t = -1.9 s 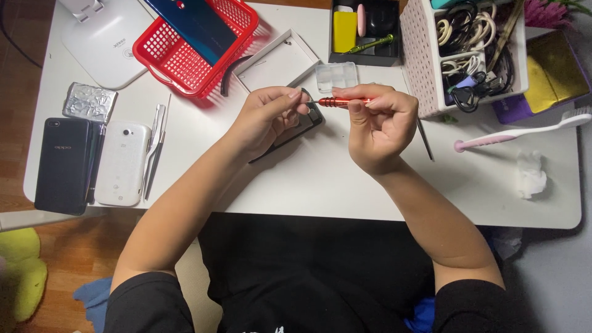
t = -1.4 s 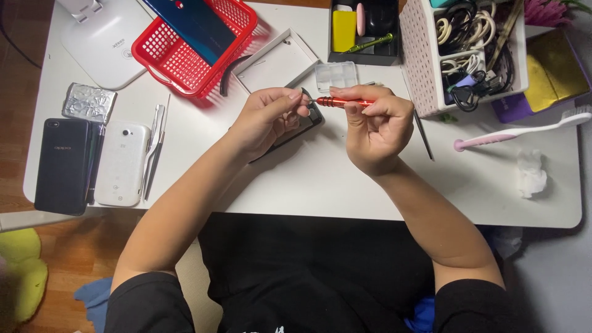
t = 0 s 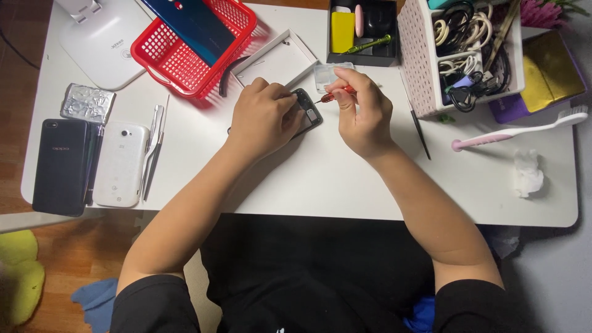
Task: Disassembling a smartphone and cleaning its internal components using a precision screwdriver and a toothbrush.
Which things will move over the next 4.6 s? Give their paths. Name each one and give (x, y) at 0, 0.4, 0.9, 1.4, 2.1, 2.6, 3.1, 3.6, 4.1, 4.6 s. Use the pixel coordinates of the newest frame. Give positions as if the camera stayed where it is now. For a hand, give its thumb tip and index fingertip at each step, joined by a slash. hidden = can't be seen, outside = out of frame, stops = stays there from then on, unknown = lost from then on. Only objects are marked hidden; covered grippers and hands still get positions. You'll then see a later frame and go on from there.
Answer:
red precision screwdriver: (340, 93) (335, 94) (334, 95) (333, 94) (330, 92) (330, 92) (329, 101) (333, 103) (334, 101) (335, 91)
opened black smartphone: (302, 115) (299, 113) (298, 113) (298, 112) (298, 113) (299, 113) (305, 134) (304, 132) (302, 125) (303, 125)
left hand: (294, 112)/(295, 99) (301, 124)/(295, 102) (303, 128)/(295, 101) (302, 128)/(295, 101) (307, 128)/(291, 108) (309, 129)/(293, 113) (313, 145)/(309, 116) (314, 147)/(308, 116) (311, 139)/(305, 110) (312, 139)/(304, 109)
right hand: (338, 89)/(337, 71) (332, 90)/(328, 73) (329, 90)/(326, 74) (330, 91)/(327, 74) (328, 89)/(327, 63) (326, 90)/(329, 58) (316, 104)/(318, 80) (319, 104)/(321, 83) (320, 104)/(323, 81) (316, 98)/(329, 66)

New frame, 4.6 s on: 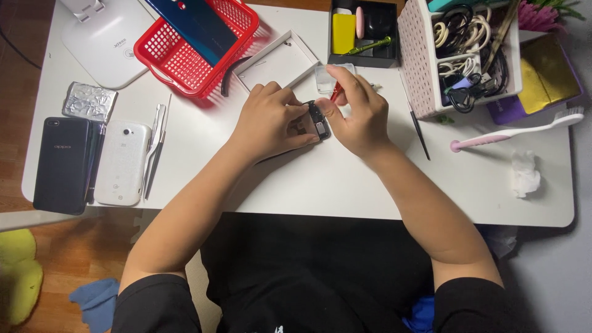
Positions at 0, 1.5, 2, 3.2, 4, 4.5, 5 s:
red precision screwdriver: (337, 92) (330, 102) (333, 99) (360, 76) (347, 78) (353, 80) (343, 92)
right hand: (318, 99)/(331, 67) (322, 96)/(320, 76) (328, 92)/(324, 71) (356, 69)/(371, 58) (344, 73)/(353, 63) (357, 69)/(367, 54) (347, 76)/(349, 56)

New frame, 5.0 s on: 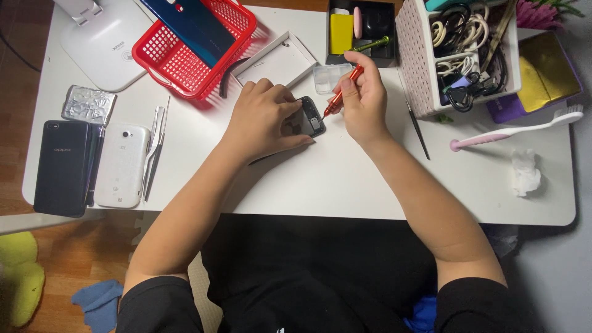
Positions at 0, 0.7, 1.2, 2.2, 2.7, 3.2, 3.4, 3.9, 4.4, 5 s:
red precision screwdriver: (341, 93) (338, 95) (338, 95) (337, 95) (338, 95) (338, 94) (338, 94) (326, 108) (330, 104) (326, 111)
right hand: (346, 77)/(347, 56) (341, 80)/(341, 58) (339, 80)/(340, 59) (338, 80)/(339, 58) (338, 81)/(339, 59) (339, 80)/(340, 59) (338, 81)/(340, 59) (317, 101)/(323, 74) (321, 102)/(315, 85) (315, 111)/(313, 90)

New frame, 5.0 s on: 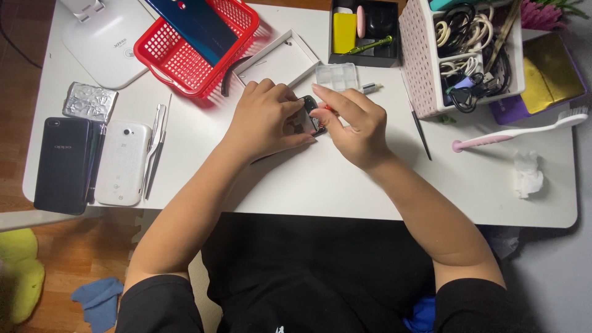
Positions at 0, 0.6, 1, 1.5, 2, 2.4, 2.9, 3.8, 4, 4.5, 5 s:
red precision screwdriver: (328, 110) (324, 111) (331, 114) (330, 112) (323, 110) (361, 71) hidden hidden hidden (354, 71) (354, 65)
opened black smartphone: (299, 122) (297, 122) (297, 122) (297, 122) (299, 122) (301, 121) (300, 122) (305, 130) (316, 133) (321, 136) (320, 133)
left hand: (311, 139)/(303, 105) (311, 139)/(302, 105) (311, 139)/(302, 105) (311, 139)/(302, 105) (311, 139)/(302, 106) (312, 142)/(300, 109) (311, 140)/(302, 106) (315, 148)/(311, 116) (326, 153)/(325, 125) (333, 157)/(341, 142) (329, 153)/(337, 149)
right hand: (317, 110)/(316, 89) (308, 119)/(309, 90) (311, 113)/(315, 86) (312, 114)/(317, 85) (312, 109)/(311, 90) (363, 74)/(349, 68) (334, 89)/(328, 84) (328, 87)/(331, 74) (346, 74)/(344, 49) (355, 70)/(353, 61) (363, 68)/(363, 60)

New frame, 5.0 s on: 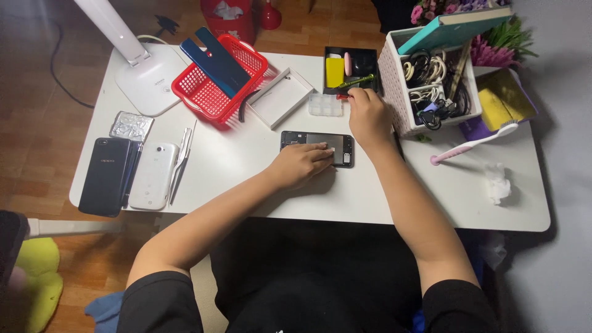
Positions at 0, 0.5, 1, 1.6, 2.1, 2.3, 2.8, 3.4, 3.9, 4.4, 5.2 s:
red precision screwdriver: (344, 96) (360, 103) stops
white and pink toothbrush: (475, 144) (474, 145) (465, 133) (369, 165) (325, 167) (312, 163) (321, 170) (341, 180) (379, 177) (334, 173) (233, 163)
left hand: (325, 164)/(332, 161) (313, 186)/(309, 161) (311, 183)/(306, 158) (306, 182)/(303, 159) (290, 170)/(290, 164) (291, 170)/(289, 165) (290, 170)/(288, 165) (288, 171)/(287, 168) (288, 170)/(287, 168) (290, 170)/(288, 168) (191, 123)/(225, 145)
right hand: (351, 98)/(351, 92) (451, 153)/(466, 150) (466, 153)/(442, 156) (380, 179)/(374, 167) (334, 176)/(329, 166) (321, 170)/(316, 160) (330, 180)/(324, 170) (353, 192)/(347, 182) (391, 191)/(386, 180) (347, 184)/(341, 175) (248, 164)/(236, 164)

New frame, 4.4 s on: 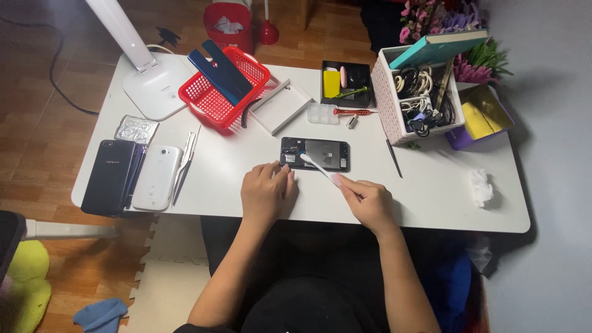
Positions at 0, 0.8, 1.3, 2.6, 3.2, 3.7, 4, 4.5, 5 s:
white and pink toothbrush: (330, 176) (237, 164) (233, 161) (232, 161) (300, 158) (317, 163) (312, 177) (314, 174) (314, 182)
left hand: (289, 172)/(288, 170) (200, 125)/(231, 146) (202, 123)/(225, 138) (212, 134)/(232, 141) (284, 171)/(262, 146) (293, 174)/(274, 154) stops
right hand: (343, 186)/(338, 177) (250, 166)/(239, 166) (236, 164)/(231, 165) (238, 162)/(233, 165) (309, 173)/(306, 158) (326, 174)/(321, 160) (325, 187)/(317, 175) (325, 187)/(319, 172) (324, 198)/(319, 181)

